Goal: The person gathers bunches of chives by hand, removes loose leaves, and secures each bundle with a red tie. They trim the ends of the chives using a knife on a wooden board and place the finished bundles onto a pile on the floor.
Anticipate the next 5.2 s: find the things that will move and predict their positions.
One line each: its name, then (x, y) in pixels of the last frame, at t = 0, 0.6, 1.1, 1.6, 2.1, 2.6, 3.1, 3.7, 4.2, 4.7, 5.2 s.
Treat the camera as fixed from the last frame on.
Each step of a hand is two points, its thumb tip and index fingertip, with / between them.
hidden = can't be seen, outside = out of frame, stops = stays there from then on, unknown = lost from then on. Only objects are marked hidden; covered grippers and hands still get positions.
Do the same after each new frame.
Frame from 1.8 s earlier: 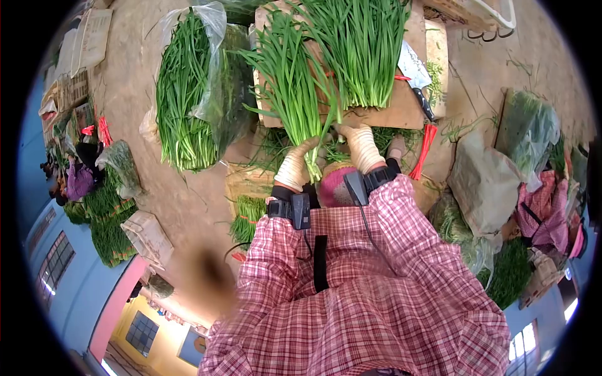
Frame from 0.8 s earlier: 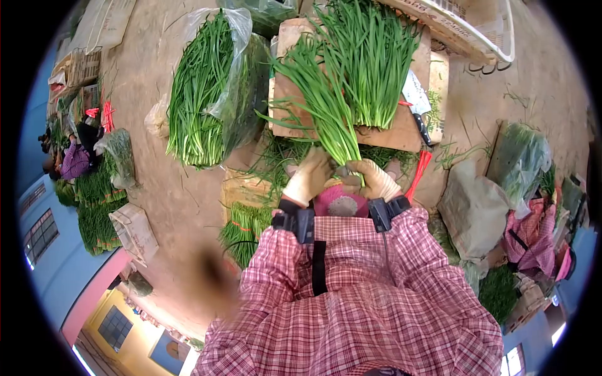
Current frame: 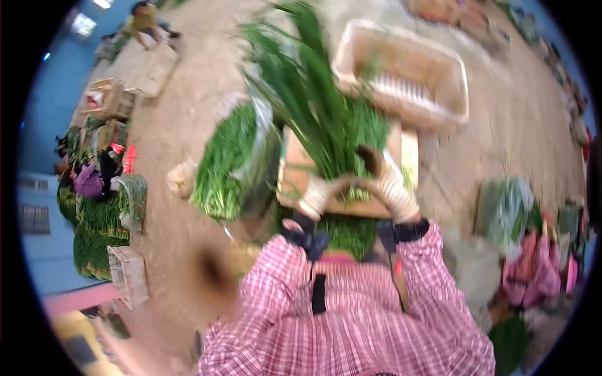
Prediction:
handful of green chives: (315, 118) (357, 171) (299, 156) (305, 159) (295, 150) (247, 150) (243, 155) (250, 147) (259, 155) (224, 160) (322, 170)
left hand: (353, 174)/(346, 159) (321, 191)/(318, 170) (318, 179)/(319, 170) (326, 168)/(329, 165) (327, 165)/(324, 160) (263, 137)/(269, 131) (257, 141)/(267, 130) (289, 142)/(296, 132) (275, 146)/(280, 139) (262, 157)/(258, 155) (302, 205)/(306, 202)
right hand: (354, 179)/(362, 148) (320, 191)/(319, 182) (317, 166)/(324, 158) (350, 187)/(348, 176) (347, 188)/(342, 176) (370, 202)/(370, 192) (358, 175)/(350, 171) (341, 159)/(349, 150) (363, 161)/(365, 154) (294, 201)/(295, 160) (330, 206)/(322, 207)

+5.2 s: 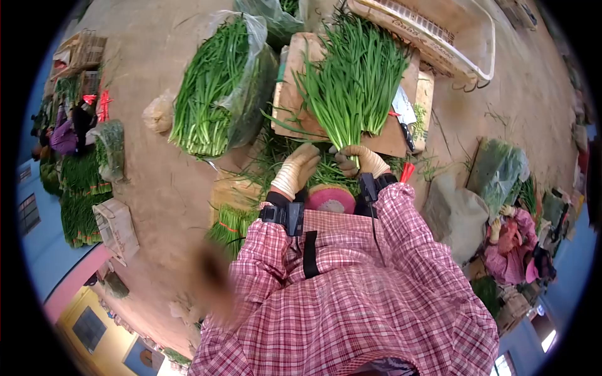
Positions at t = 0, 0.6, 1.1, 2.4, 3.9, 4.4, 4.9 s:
handful of green chives: (337, 103) (329, 116) (331, 118) (286, 90) (305, 101) (318, 108) (326, 111)
left hand: (309, 144)/(311, 138) (345, 135)/(353, 130) (346, 140)/(350, 137) (317, 107)/(314, 97) (320, 132)/(310, 114) (311, 116)/(329, 115) (334, 143)/(335, 127)
right hand: (344, 148)/(335, 148) (358, 166)/(353, 161) (359, 146)/(362, 147) (334, 124)/(337, 119) (326, 101)/(332, 101) (333, 104)/(335, 105) (345, 82)/(347, 85)

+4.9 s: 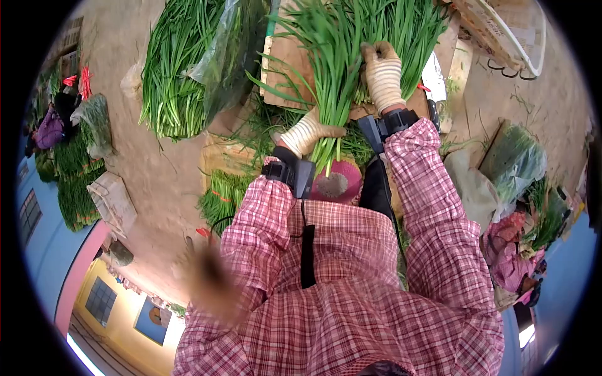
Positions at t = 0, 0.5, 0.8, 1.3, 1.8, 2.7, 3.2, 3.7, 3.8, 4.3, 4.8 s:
handful of green chives: (334, 80) (331, 77) (348, 84) (338, 82) (333, 78) (304, 77) (307, 69) (409, 33) (391, 19) (336, 43) (412, 50)
large bundle of green chives: (403, 33) (403, 33) (403, 33) (403, 33) (403, 33) (403, 33) (403, 33) (403, 33) (403, 33) (403, 33) (371, 31)
left hand: (343, 129)/(345, 102) (329, 105)/(348, 99) (360, 111)/(366, 98) (363, 113)/(357, 101) (341, 104)/(350, 101) (328, 97)/(329, 93) (336, 105)/(331, 95) (345, 65)/(343, 42) (348, 65)/(343, 51) (369, 86)/(373, 64) (378, 65)/(351, 58)
right hand: (363, 42)/(366, 45) (404, 109)/(397, 119) (398, 136)/(394, 142) (372, 136)/(379, 142) (382, 116)/(388, 115) (338, 115)/(347, 113) (338, 123)/(356, 105) (367, 73)/(362, 56) (356, 63)/(359, 45) (346, 121)/(356, 96) (392, 84)/(398, 86)

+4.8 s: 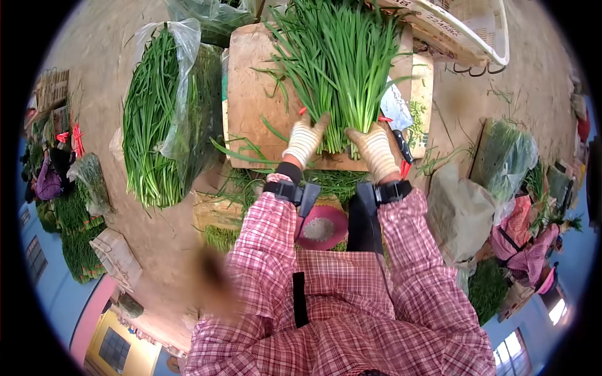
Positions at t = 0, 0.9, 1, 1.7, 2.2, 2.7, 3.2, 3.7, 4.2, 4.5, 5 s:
large bundle of green chives: (318, 75) (345, 73) (344, 74) (344, 80) (351, 78) (321, 75) (303, 89) (292, 79) (292, 82) (295, 76) (298, 73)
red tie: (384, 119) (384, 119) (384, 119) (304, 112) (387, 96) (367, 95) (350, 92) (351, 95) stops
left hand: (330, 111)/(306, 106) (352, 113)/(313, 78) (340, 110)/(312, 84) (302, 104)/(302, 106) (340, 98)/(342, 97) (361, 130)/(362, 128) (349, 124)/(350, 123) (342, 113)/(343, 113) (339, 118)/(339, 117) (349, 105)/(348, 103) (349, 97)/(348, 98)
right hand: (345, 128)/(355, 127) (349, 135)/(359, 122) (350, 135)/(359, 124) (384, 116)/(381, 115) (388, 95)/(388, 94) (376, 94)/(374, 87) (354, 92)/(355, 86) (348, 94)/(350, 92) (349, 107)/(350, 100) (355, 108)/(354, 99) (353, 108)/(355, 102)

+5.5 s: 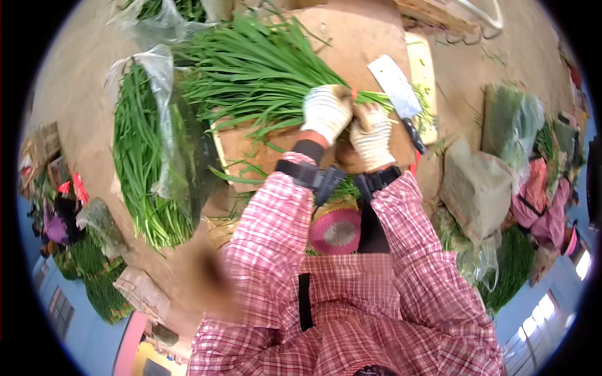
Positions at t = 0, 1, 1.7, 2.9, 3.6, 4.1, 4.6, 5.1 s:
large bundle of green chives: (277, 80) (289, 84) (303, 94) (291, 93) (283, 75) (272, 78) (277, 76) (280, 74)
red tie: (354, 95) (354, 89) (359, 66) (349, 57) (352, 83) (350, 75) (345, 80) (344, 80)
left hand: (347, 95)/(346, 92) (344, 111)/(346, 98) (333, 139)/(324, 123) (318, 142)/(318, 136) (343, 93)/(339, 92) (341, 94)/(338, 93) (342, 87)/(340, 85) (343, 85)/(341, 80)
right hand: (354, 114)/(350, 105) (361, 95)/(360, 92) (387, 97)/(384, 87) (346, 57)/(351, 55) (358, 78)/(361, 77) (350, 81)/(351, 84) (345, 102)/(347, 94) (340, 105)/(344, 97)

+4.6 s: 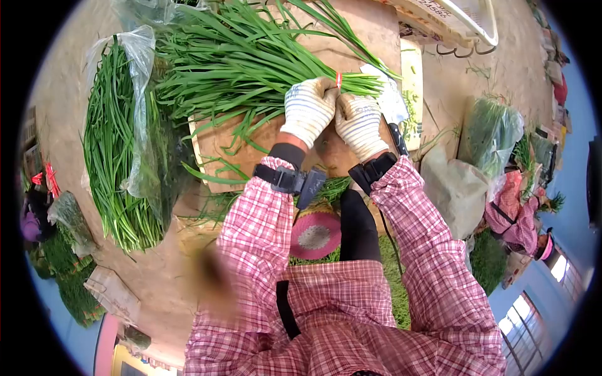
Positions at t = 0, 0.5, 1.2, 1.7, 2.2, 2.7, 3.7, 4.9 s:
large bundle of green chives: (268, 68) (271, 66) (270, 66) (274, 68) (273, 54) (272, 55) (273, 55) (277, 68)
left hand: (336, 87)/(333, 84) (336, 85)/(335, 80) (331, 94)/(339, 85) (330, 87)/(338, 76) (313, 83)/(314, 74) (310, 81)/(310, 78) (334, 80)/(339, 75) (328, 87)/(328, 82)
right hand: (336, 102)/(338, 95) (330, 106)/(334, 98) (329, 100)/(332, 97) (348, 90)/(345, 79) (334, 88)/(339, 80) (336, 81)/(337, 74) (334, 94)/(340, 91) (338, 76)/(339, 73)

